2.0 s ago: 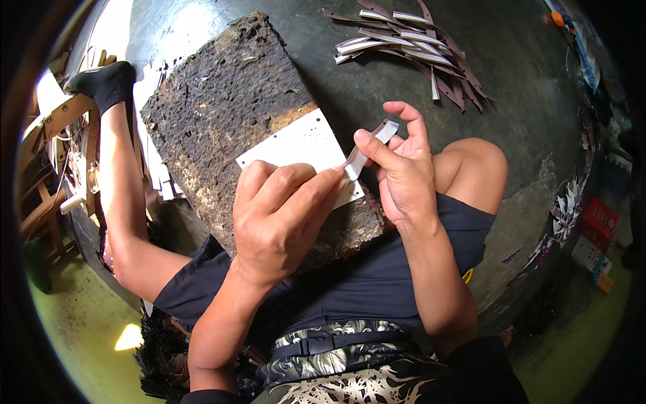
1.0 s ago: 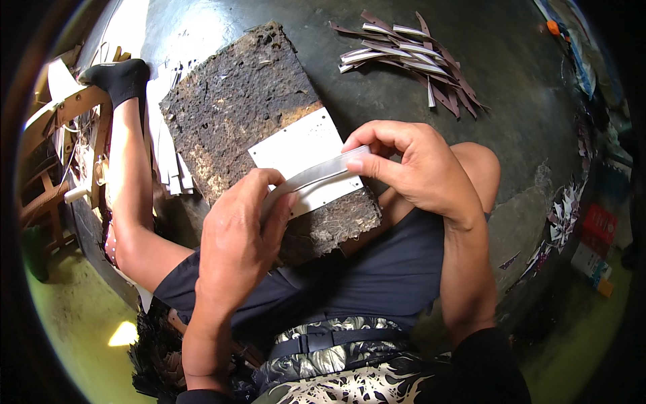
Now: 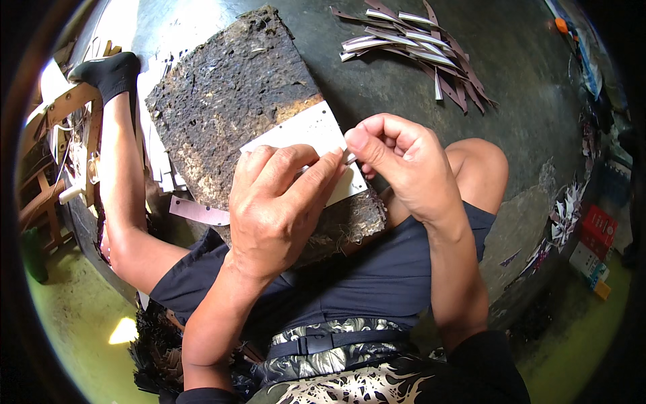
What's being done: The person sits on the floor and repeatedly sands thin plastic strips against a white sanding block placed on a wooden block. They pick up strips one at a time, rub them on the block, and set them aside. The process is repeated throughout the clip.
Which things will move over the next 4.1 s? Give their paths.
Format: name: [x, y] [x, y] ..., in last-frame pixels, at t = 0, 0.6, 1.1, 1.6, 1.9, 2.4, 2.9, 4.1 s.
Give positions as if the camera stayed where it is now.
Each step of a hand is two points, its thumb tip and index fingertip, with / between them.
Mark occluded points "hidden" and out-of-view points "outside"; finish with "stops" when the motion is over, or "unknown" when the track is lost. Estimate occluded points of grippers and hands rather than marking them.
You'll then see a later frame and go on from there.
brown and white strip: [220, 217] [215, 216] [210, 217] [346, 156] [348, 155] [350, 156] [351, 157] [360, 145]
right hand: [347, 140]/[344, 142] [346, 135]/[343, 143] [351, 131]/[346, 140] [356, 126]/[351, 134] [358, 122]/[355, 133] [356, 122]/[357, 129] [351, 118]/[357, 128] [388, 91]/[397, 102]

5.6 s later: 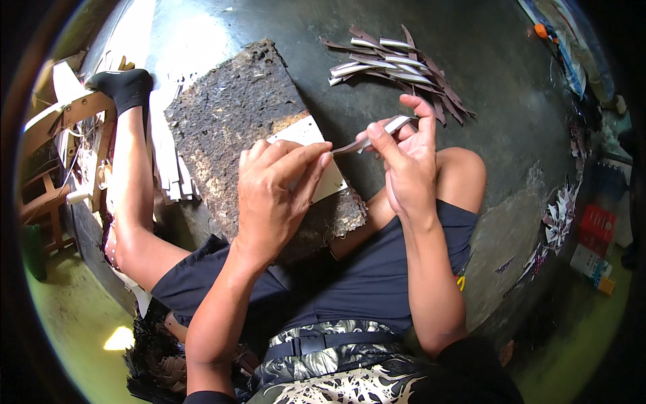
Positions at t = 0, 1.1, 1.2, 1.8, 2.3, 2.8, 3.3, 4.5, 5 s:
brown and white strip: [370, 139] [306, 104] [395, 66] stops
brown and white strip: hidden hidden hidden [183, 135] [165, 125] [289, 192] [233, 217] [228, 228] [228, 228]
left hand: [327, 158]/[330, 146] [239, 150]/[260, 131] [175, 115]/[183, 103] [179, 121]/[173, 119] [161, 109]/[160, 107] [285, 194]/[276, 181] [320, 177]/[319, 160] [321, 188]/[323, 161] [322, 185]/[323, 160]
right hand: [369, 128]/[399, 98] [402, 184]/[401, 173] [442, 115]/[444, 105] [392, 120]/[395, 110] [370, 130]/[371, 119] [335, 175]/[331, 158] [335, 158]/[330, 151] [332, 151]/[332, 155] [333, 149]/[330, 155]

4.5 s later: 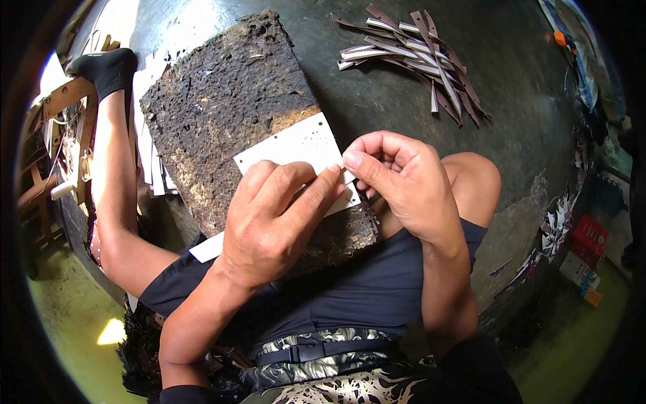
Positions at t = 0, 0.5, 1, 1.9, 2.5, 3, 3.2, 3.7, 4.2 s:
brown and white strip: [218, 245] [218, 245] [214, 252] [347, 178] [349, 177] [351, 174] [353, 173] [359, 170] [357, 168]
left hand: [327, 198]/[333, 169] [328, 193]/[333, 167] [322, 195]/[328, 173] [324, 198]/[331, 176] [325, 200]/[332, 178] stops
right hand: [344, 155]/[341, 158] [344, 152]/[338, 158] [341, 147]/[341, 159] [356, 135]/[354, 144] [357, 128]/[360, 139] [364, 122]/[374, 134] [369, 117]/[379, 129] [402, 104]/[394, 99] [356, 148]/[388, 108]

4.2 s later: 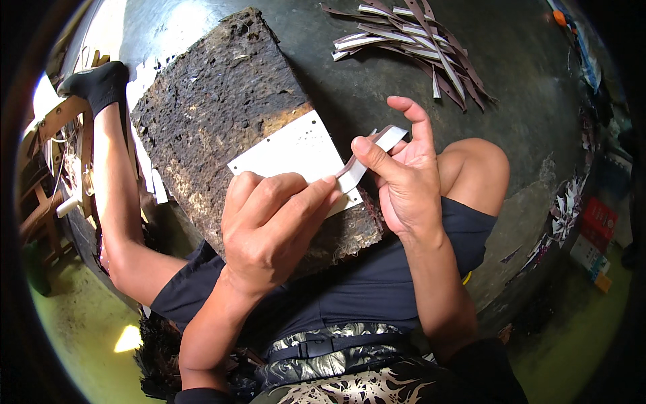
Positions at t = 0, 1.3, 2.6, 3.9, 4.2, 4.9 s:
brown and white strip: [357, 165] [309, 220] [217, 239] [344, 170] [346, 170] [348, 167]
left hand: [326, 198]/[329, 181] [306, 228]/[284, 182] [328, 193]/[333, 170] [326, 197]/[326, 175] stops
right hand: [355, 143]/[386, 98] [340, 229]/[332, 180] [344, 151]/[341, 157] [351, 134]/[351, 144] [354, 134]/[354, 142] [351, 125]/[356, 134]

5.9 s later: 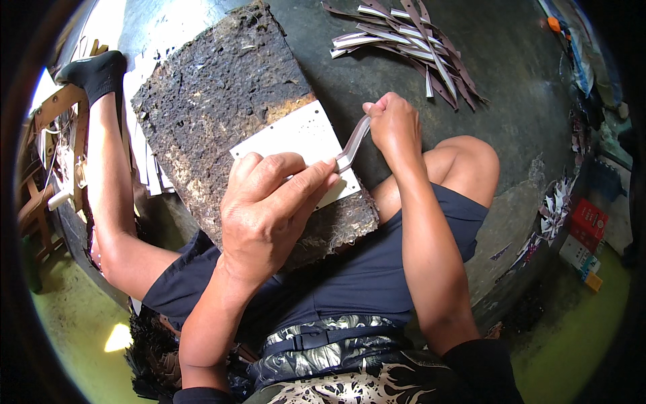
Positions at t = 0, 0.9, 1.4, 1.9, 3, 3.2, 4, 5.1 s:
brown and white strip: [349, 149] [355, 151] [364, 142] [408, 121] [440, 47] stops
brown and white strip: hidden hidden hidden hidden [296, 219] [303, 199] [225, 232] [226, 239]
left hand: [325, 185]/[327, 164] [322, 185]/[320, 169] [329, 183]/[329, 169] [172, 124]/[171, 111] [265, 215]/[262, 203] [291, 197]/[287, 186] [325, 179]/[330, 160] [328, 184]/[328, 164]
right hand: [369, 103]/[378, 111] [355, 138]/[379, 99] [356, 135]/[378, 105] [401, 114]/[427, 78] [345, 191]/[337, 145] [347, 174]/[344, 162] [343, 141]/[341, 145] [346, 132]/[342, 144]

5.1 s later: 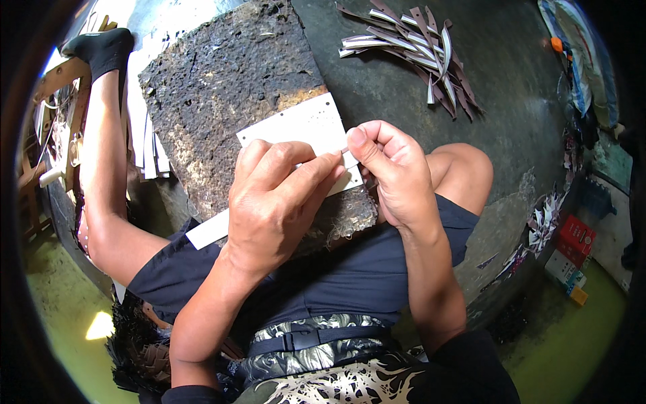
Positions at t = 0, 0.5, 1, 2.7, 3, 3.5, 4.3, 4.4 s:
brown and white strip: [222, 225] [221, 222] [350, 161] [366, 152] [362, 151] [378, 135] [288, 180] [205, 211]
left hand: [329, 177]/[333, 157] [330, 180]/[333, 161] [330, 180]/[334, 161] [331, 185]/[333, 167] [333, 181]/[335, 163] [334, 176]/[344, 155] [282, 189]/[275, 163] [310, 178]/[312, 142]
right hand: [352, 128]/[345, 139] [355, 124]/[350, 134] [358, 119]/[355, 131] [401, 89]/[395, 98] [363, 132]/[395, 97] [366, 128]/[394, 105] [341, 167]/[343, 147] [337, 159]/[339, 143]

